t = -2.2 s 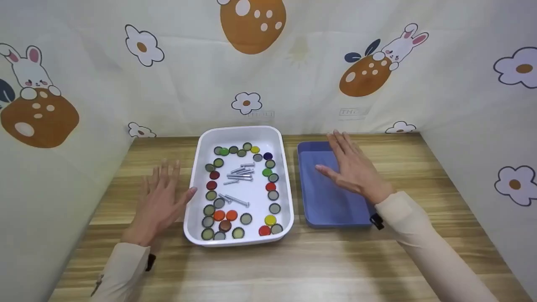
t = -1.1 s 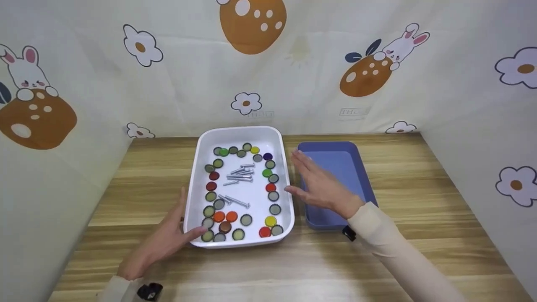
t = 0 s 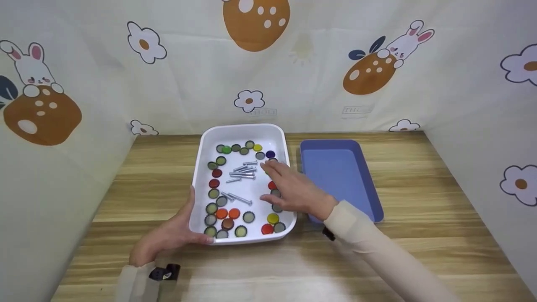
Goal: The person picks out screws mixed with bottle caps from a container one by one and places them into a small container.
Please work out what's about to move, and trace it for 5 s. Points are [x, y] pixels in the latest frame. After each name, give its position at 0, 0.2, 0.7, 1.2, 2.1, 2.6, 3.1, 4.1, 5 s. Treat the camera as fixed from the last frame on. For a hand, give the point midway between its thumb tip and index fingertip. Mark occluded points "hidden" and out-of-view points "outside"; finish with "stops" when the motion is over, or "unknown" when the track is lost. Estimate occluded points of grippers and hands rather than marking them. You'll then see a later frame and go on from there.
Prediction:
long silver screw: [240, 198] [240, 198] [240, 198] [240, 198] [240, 198] [240, 198] [240, 199] [241, 197] [248, 183]
right hand: [258, 183] [255, 183] [245, 180] [241, 178] [242, 192] [245, 202] [244, 203] [246, 198] [257, 179]

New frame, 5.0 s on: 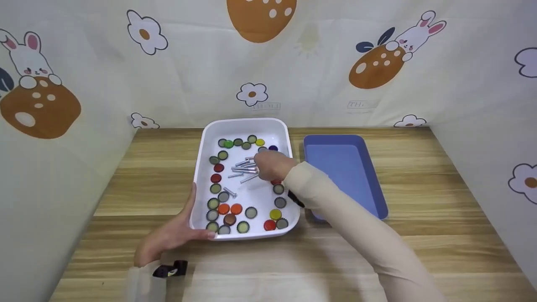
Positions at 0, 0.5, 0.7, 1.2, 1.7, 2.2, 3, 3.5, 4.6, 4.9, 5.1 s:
long silver screw: [251, 178] [254, 162] [257, 157] [270, 151] [285, 144] [300, 143] [318, 143] [325, 147] stops
right hand: [259, 174] [263, 160] [267, 157] [280, 150] [294, 147] [306, 144] [327, 145] [334, 150] stops

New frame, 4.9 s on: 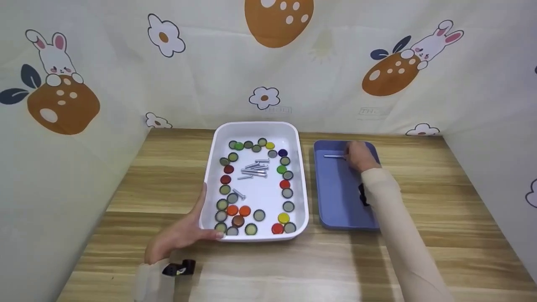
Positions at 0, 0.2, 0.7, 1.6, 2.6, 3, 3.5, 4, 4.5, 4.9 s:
right hand: [343, 158] [344, 158] [344, 156] [346, 150] [323, 150] [310, 154] [300, 161] [285, 169] [273, 180] [265, 185]

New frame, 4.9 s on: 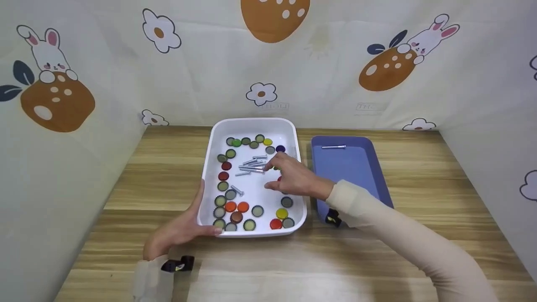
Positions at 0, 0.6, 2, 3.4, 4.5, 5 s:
right hand: [262, 181] [256, 184] [244, 184] [238, 198] [239, 194] [239, 193]

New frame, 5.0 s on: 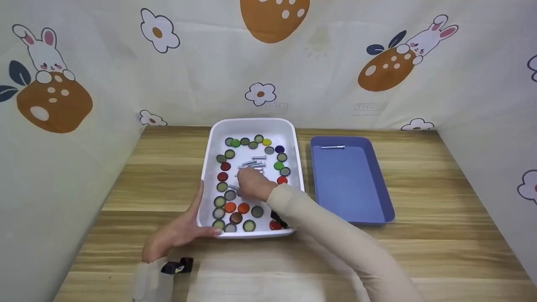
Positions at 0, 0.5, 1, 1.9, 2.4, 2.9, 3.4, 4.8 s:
shorter silver screw: [236, 188] [240, 186] [246, 182] [256, 162] [263, 156] [272, 147] [283, 140] [314, 141]
right hand: [239, 194] [239, 189] [245, 184] [256, 163] [266, 156] [275, 149] [285, 142] [316, 143]

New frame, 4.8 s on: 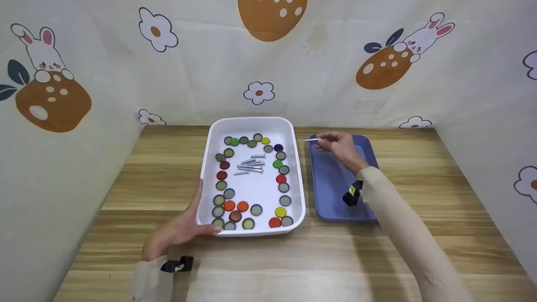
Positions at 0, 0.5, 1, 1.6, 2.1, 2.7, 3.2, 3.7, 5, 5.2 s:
shorter silver screw: [313, 139] [322, 145] [321, 150] [326, 149] [327, 148] [326, 147] [327, 147] [326, 148] hidden hidden
right hand: [315, 142] [323, 146] [323, 151] [326, 149] [328, 150] [328, 150] [330, 149] [321, 139] [303, 136] [300, 137]

